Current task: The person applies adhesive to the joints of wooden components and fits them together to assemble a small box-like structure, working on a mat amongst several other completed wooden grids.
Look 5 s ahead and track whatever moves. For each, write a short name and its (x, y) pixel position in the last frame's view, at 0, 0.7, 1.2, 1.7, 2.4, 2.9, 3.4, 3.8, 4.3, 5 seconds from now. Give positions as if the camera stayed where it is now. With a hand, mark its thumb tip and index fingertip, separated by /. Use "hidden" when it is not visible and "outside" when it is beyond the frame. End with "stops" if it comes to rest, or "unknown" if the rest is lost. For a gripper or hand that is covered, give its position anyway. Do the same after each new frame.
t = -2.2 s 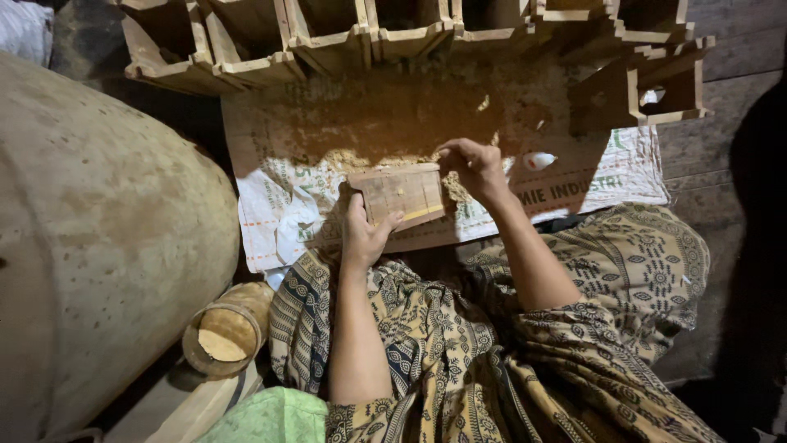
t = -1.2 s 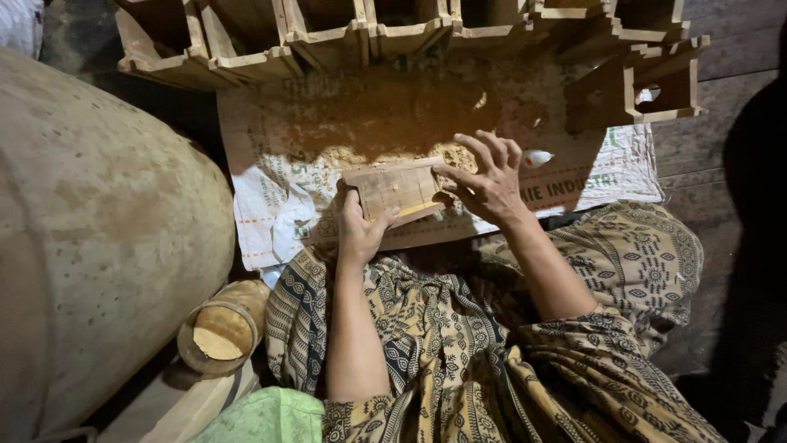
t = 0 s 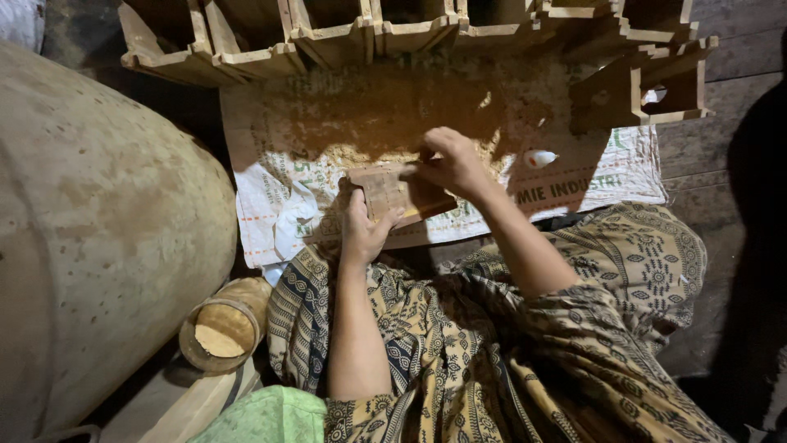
left hand: (398, 213)/(379, 205) (399, 220)/(371, 195) (392, 221)/(378, 213) (388, 223)/(373, 185) (395, 221)/(381, 192) (396, 227)/(377, 204) (407, 221)/(378, 191) (408, 216)/(380, 194) (399, 217)/(380, 198) (401, 218)/(374, 189)
right hand: (411, 170)/(417, 156) (457, 142)/(465, 145) (391, 175)/(396, 175) (374, 214)/(369, 182) (381, 218)/(378, 180) (364, 221)/(357, 188) (477, 153)/(475, 154) (435, 168)/(442, 164) (399, 192)/(401, 167) (407, 157)/(409, 152)

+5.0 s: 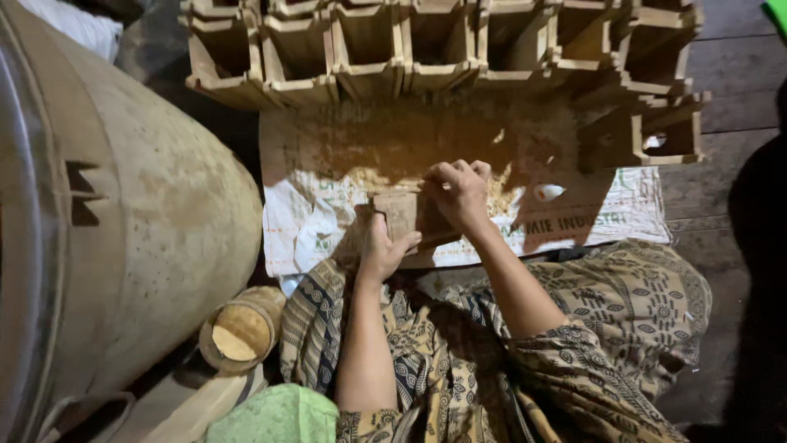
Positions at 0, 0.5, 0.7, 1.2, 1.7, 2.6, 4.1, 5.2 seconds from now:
right hand: (425, 182)/(428, 177) (484, 186)/(478, 181) (473, 186)/(477, 189) (421, 198)/(418, 203) (400, 227)/(402, 206) (396, 231)/(392, 206) (430, 181)/(426, 173) (426, 197)/(426, 185)

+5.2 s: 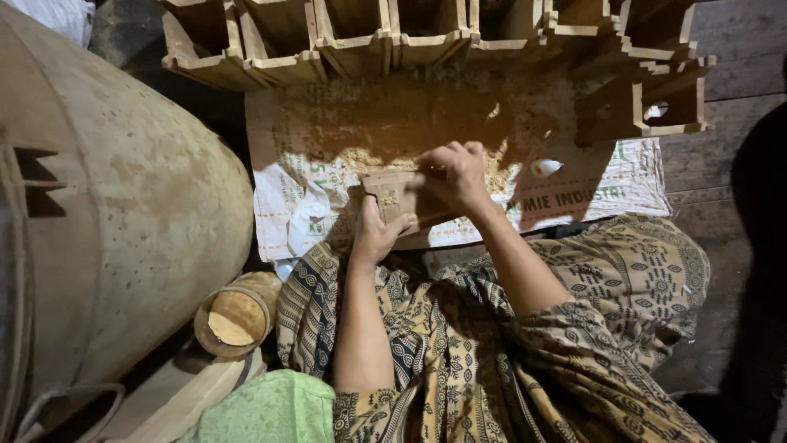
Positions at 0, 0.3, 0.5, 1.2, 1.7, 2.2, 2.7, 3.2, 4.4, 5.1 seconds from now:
small wooden box with yellow strip: (408, 198) (409, 199) (409, 197) (413, 197) (404, 199) (409, 199) (402, 194) (398, 193) (426, 209) (418, 213)
small white glue bottle: (546, 167) (546, 167) (546, 167) (546, 167) (546, 167) (546, 167) (546, 167) (546, 167) (516, 182) (421, 217)
left hand: (405, 218)/(383, 199) (408, 218)/(384, 202) (421, 219)/(394, 197) (410, 221)/(386, 203) (401, 227)/(388, 197) (410, 225)/(388, 196) (406, 225)/(388, 197) (405, 224)/(391, 197) (388, 208)/(384, 196) (374, 211)/(412, 195)
right hand: (420, 177)/(420, 165) (415, 177)/(419, 154) (425, 183)/(415, 153) (470, 151)/(471, 143) (408, 174)/(406, 163) (424, 168)/(419, 146) (395, 217)/(392, 196) (387, 228)/(376, 204) (502, 188)/(523, 169) (425, 224)/(428, 210)

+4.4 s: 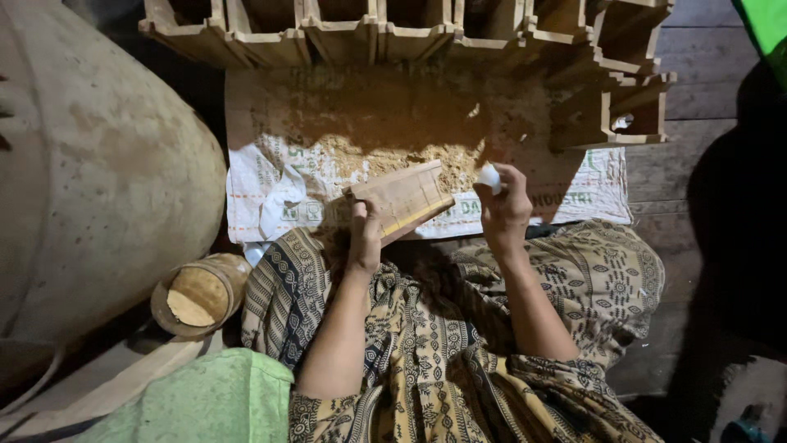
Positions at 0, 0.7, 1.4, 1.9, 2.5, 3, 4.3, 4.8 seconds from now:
small wooden box with yellow strip: (402, 202) (391, 198) (381, 200) (387, 197) (390, 196) (400, 197) (394, 207) (390, 206)
small white glue bottle: (489, 177) (394, 205) (374, 207) (372, 206) (375, 206) (385, 202) (425, 192) (435, 189)
left hand: (364, 197)/(361, 186) (346, 192)/(386, 181) (337, 194)/(385, 205) (344, 201)/(369, 179) (352, 201)/(366, 178) (362, 210)/(376, 194) (354, 203)/(363, 188) (352, 202)/(367, 181)
right hand: (475, 184)/(497, 166) (399, 213)/(402, 200) (387, 214)/(385, 204) (383, 216)/(383, 205) (387, 214)/(385, 205) (401, 209)/(396, 203) (434, 199)/(435, 192) (445, 192)/(443, 188)

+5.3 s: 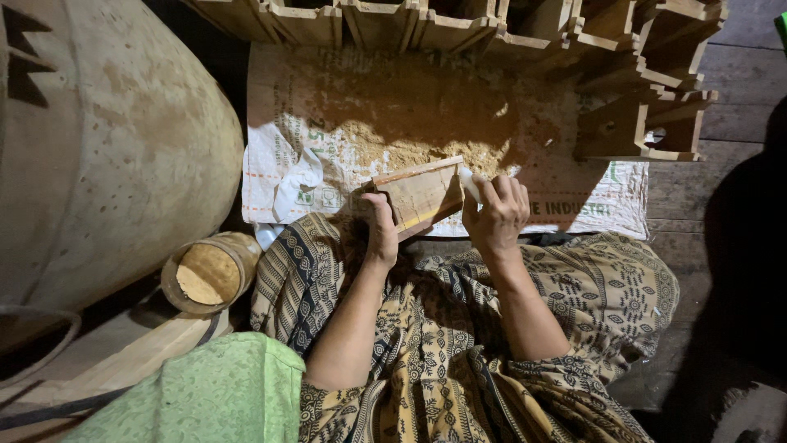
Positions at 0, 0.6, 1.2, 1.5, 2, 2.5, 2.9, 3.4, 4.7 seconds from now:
small wooden box with yellow strip: (417, 197) (416, 194) (418, 191) (403, 172) (315, 127) (335, 141) (371, 167) (412, 199) (393, 204)
small white glue bottle: (470, 183) (458, 185) (482, 178) (550, 173) (538, 167) (537, 161) (551, 149) stops
left hand: (377, 192)/(383, 179) (374, 187)/(379, 168) (410, 209)/(371, 187) (403, 206)/(381, 189) (344, 156)/(325, 144) (358, 170)/(307, 164) (373, 193)/(340, 177) (351, 181)/(388, 178) (377, 218)/(354, 217)
right hand: (474, 188)/(474, 183) (460, 190)/(465, 188) (480, 183)/(489, 179) (535, 179)/(547, 175) (523, 176)/(537, 164) (525, 170)/(536, 153) (527, 171)/(564, 158) (446, 209)/(451, 193) (473, 170)/(471, 166)

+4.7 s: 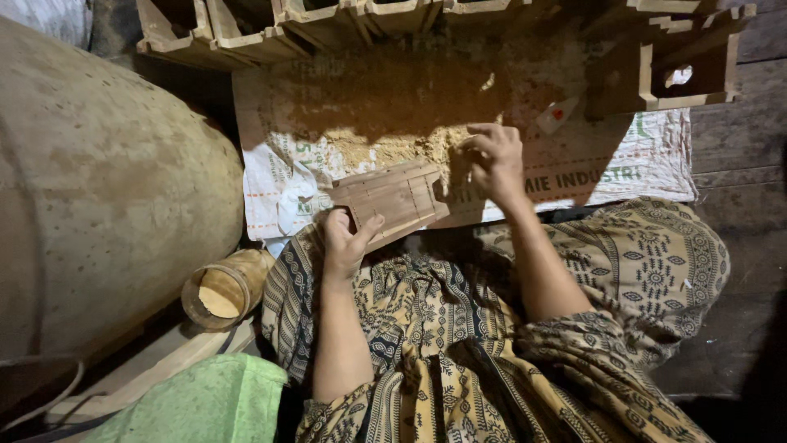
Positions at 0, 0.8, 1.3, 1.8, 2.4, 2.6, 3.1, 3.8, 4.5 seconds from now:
left hand: (373, 221)/(354, 222) (370, 223)/(362, 214) (385, 230)/(368, 220) stops
right hand: (469, 154)/(465, 152) (438, 184)/(441, 167) (477, 159)/(476, 158) (446, 164)/(445, 153) (455, 157)/(459, 155) (459, 167)/(465, 165) (437, 187)/(443, 170) (439, 169)/(439, 158) (421, 169)/(427, 164)

